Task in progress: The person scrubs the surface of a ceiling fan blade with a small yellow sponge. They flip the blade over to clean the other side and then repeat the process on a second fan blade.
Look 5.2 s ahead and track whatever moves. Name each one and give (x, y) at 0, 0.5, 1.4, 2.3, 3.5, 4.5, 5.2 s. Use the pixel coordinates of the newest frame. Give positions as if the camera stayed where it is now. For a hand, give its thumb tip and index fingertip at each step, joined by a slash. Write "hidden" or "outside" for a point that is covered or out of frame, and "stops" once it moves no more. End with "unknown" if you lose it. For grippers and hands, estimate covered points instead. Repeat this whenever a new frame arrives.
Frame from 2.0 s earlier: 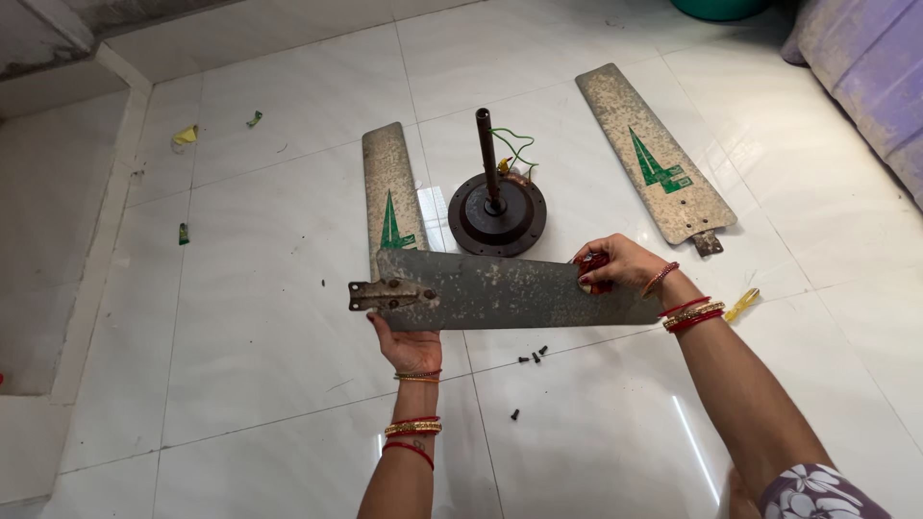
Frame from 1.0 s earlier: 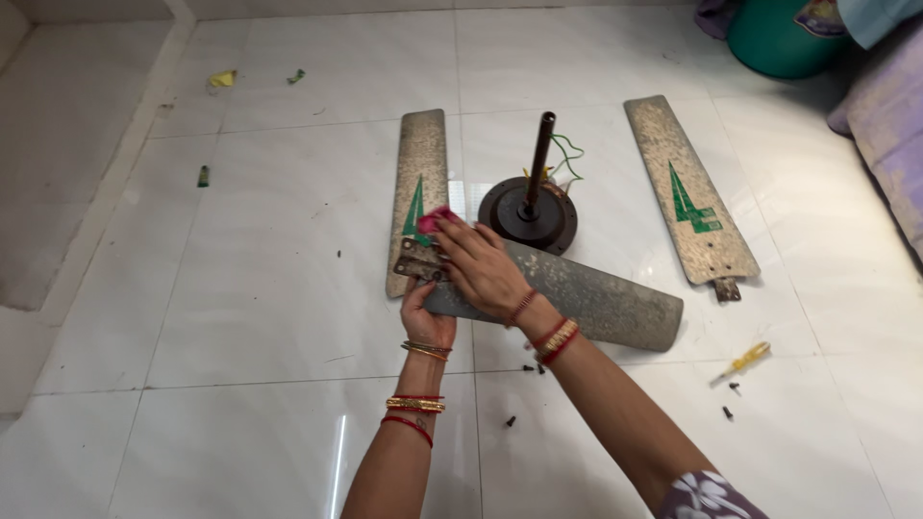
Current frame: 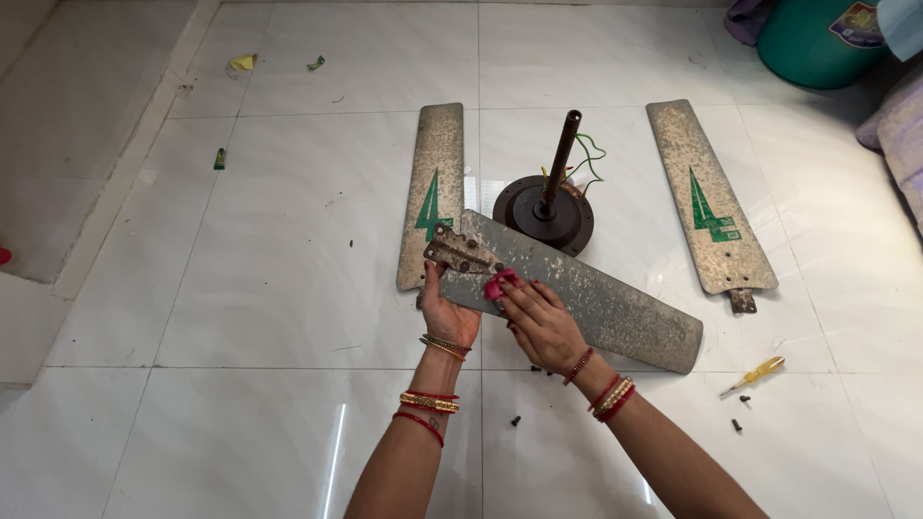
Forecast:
worn grey ceiling fan blade: (568, 297) (570, 294) (575, 304) (575, 307) (577, 319) (527, 301) (500, 312)
small pink and yellow scrubber: (500, 285) (496, 271) (489, 247) (489, 301) (504, 274) (540, 285) (527, 306)
left hand: (425, 263)/(454, 244) (428, 264)/(455, 244) (434, 276)/(458, 257) (435, 276)/(456, 258) (481, 298)/(489, 285) (495, 312)/(506, 297) (510, 331)/(516, 316)
right hand: (510, 325)/(499, 293) (477, 253)/(471, 218) (499, 253)/(483, 228) (513, 310)/(488, 283) (499, 294)/(510, 263) (532, 309)/(543, 274) (523, 327)/(527, 295)

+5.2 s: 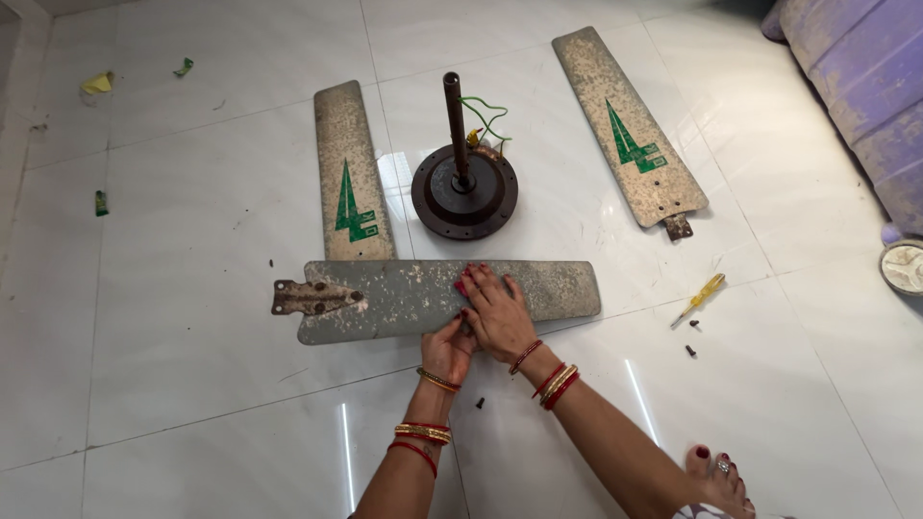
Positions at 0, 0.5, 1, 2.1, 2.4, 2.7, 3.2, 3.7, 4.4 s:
worn grey ceiling fan blade: (444, 297) (433, 294) (421, 304) stops
small pink and yellow scrubber: (467, 285) (553, 270) (543, 275) (521, 277) (495, 289) (553, 274) (480, 290) (539, 276) (553, 273)
left hand: (458, 314)/(462, 297) (472, 319)/(464, 302) (467, 318)/(460, 305) (476, 325)/(473, 319) (473, 328)/(470, 319) (479, 325)/(477, 320) (475, 321)/(474, 319) (480, 323)/(476, 320) (483, 324)/(479, 326)
right hand: (468, 309)/(466, 274) (540, 285)/(555, 255) (532, 298)/(544, 263) (504, 301)/(515, 269) (489, 320)/(497, 281) (542, 297)/(558, 261) (477, 320)/(484, 279) (519, 298)/(539, 264) (538, 298)/(557, 262)

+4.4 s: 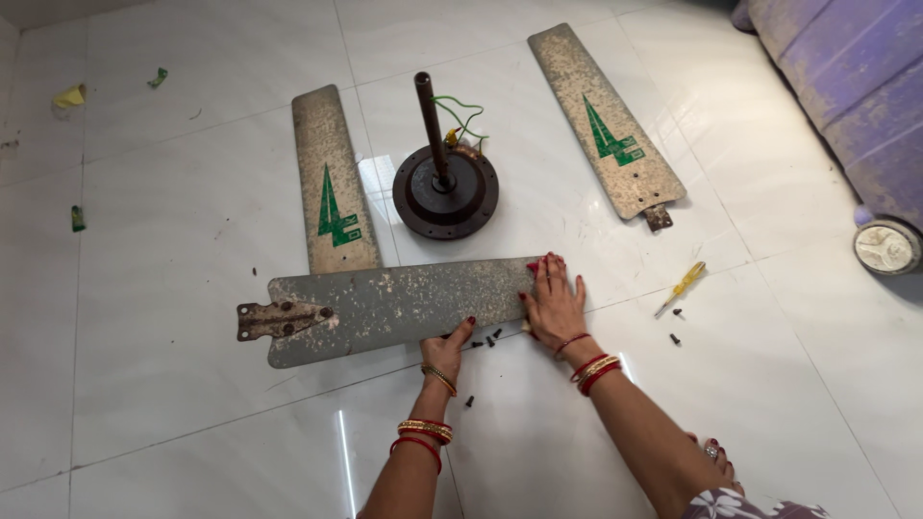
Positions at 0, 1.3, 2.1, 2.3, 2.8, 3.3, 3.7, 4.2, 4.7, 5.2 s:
worn grey ceiling fan blade: (410, 304) (413, 304) (414, 304) (413, 304) (412, 300) (411, 301) (412, 298) (413, 298) (422, 303) (432, 283)
small pink and yellow scrubber: (538, 268) (491, 271) (468, 284) (525, 263) (448, 286) (529, 270) (476, 271) (509, 268) (511, 265) (471, 261)
left hand: (471, 322)/(467, 325) (473, 322)/(467, 320) (468, 320)/(463, 314) (477, 322)/(471, 322) (466, 314)/(457, 301) (477, 319)/(469, 316) (473, 316)/(463, 305) (481, 314)/(472, 304) (460, 321)/(465, 309) (450, 297)/(464, 291)
right hand: (524, 294)/(541, 258) (486, 300)/(495, 260) (465, 312)/(471, 272) (515, 287)/(529, 252) (447, 315)/(454, 275) (511, 291)/(528, 259) (472, 299)/(482, 262) (502, 293)/(506, 266) (502, 290)/(514, 254) (469, 289)/(480, 249)

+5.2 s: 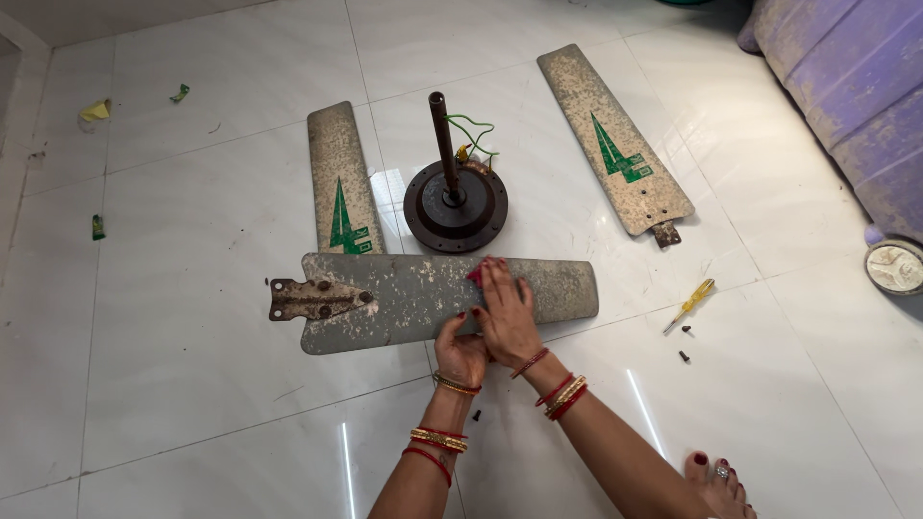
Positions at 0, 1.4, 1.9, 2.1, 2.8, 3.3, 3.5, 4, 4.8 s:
worn grey ceiling fan blade: (441, 297) (468, 294) (490, 296) (491, 295) (501, 290) (502, 289) (502, 289) (502, 286) (508, 282)
small pink and yellow scrubber: (480, 275) (549, 268) (460, 281) (506, 269) (467, 268) (493, 262) (439, 272) (537, 259) (413, 311)
left hand: (459, 311)/(473, 305) (423, 313)/(433, 291) (425, 315)/(435, 298) (425, 312)/(432, 294) (407, 304)/(417, 285) (384, 303)/(398, 282) (378, 307)/(388, 281) (351, 313)/(375, 271) (363, 300)/(401, 277)
right hand: (478, 304)/(490, 264) (538, 288)/(556, 257) (454, 310)/(465, 266) (497, 290)/(509, 254) (462, 294)/(471, 253) (483, 284)/(497, 246) (438, 304)/(446, 260) (523, 276)/(537, 246) (424, 356)/(407, 303)

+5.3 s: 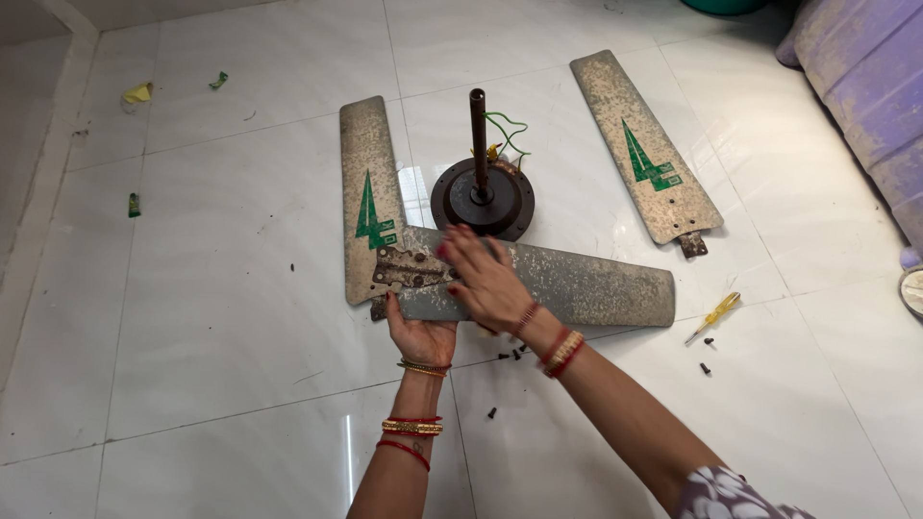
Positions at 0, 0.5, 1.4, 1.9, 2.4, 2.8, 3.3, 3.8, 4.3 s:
small pink and yellow scrubber: (450, 252) (479, 263) (486, 287) (401, 266) (477, 293) (448, 255) (531, 263) (463, 273) (555, 262)
left hand: (387, 292)/(417, 263) (402, 298)/(426, 271) (400, 293)/(425, 267) (405, 289)/(427, 259) (399, 286)/(426, 262) (400, 290)/(424, 265) (402, 298)/(422, 273) stops
right hand: (447, 282)/(445, 235) (480, 295)/(479, 250) (489, 321)/(485, 276) (423, 279)/(406, 250) (480, 337)/(477, 287) (447, 290)/(450, 239) (526, 295)/(534, 252) (452, 310)/(465, 262) (542, 279)/(558, 249)

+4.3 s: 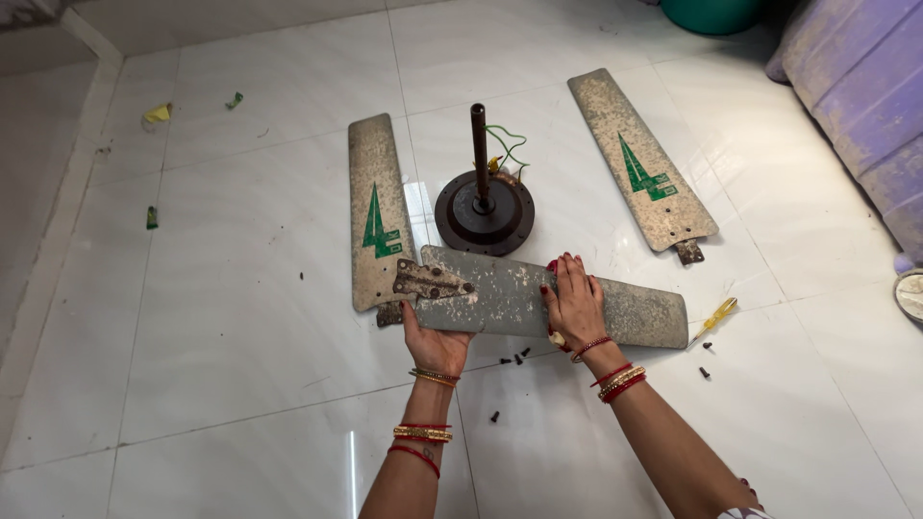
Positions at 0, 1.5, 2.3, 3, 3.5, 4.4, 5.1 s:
worn grey ceiling fan blade: (545, 301) (516, 302) (499, 310) (506, 306) (507, 307) (512, 309) (501, 304)
small pink and yellow scrubber: (557, 270) (515, 279) (494, 297) (592, 281) (534, 284) (514, 291) (519, 293)
left hand: (404, 303)/(432, 278) (472, 325)/(471, 297) (470, 326)/(470, 318) (481, 322)/(490, 311) (480, 324)/(484, 312) (485, 338)/(493, 333) (478, 329)/(487, 323)
right hand: (545, 286)/(560, 258) (507, 309)/(518, 270) (489, 331)/(496, 287) (578, 291)/(597, 270) (529, 310)/(536, 274) (511, 319)/(517, 281) (512, 326)/(525, 284)

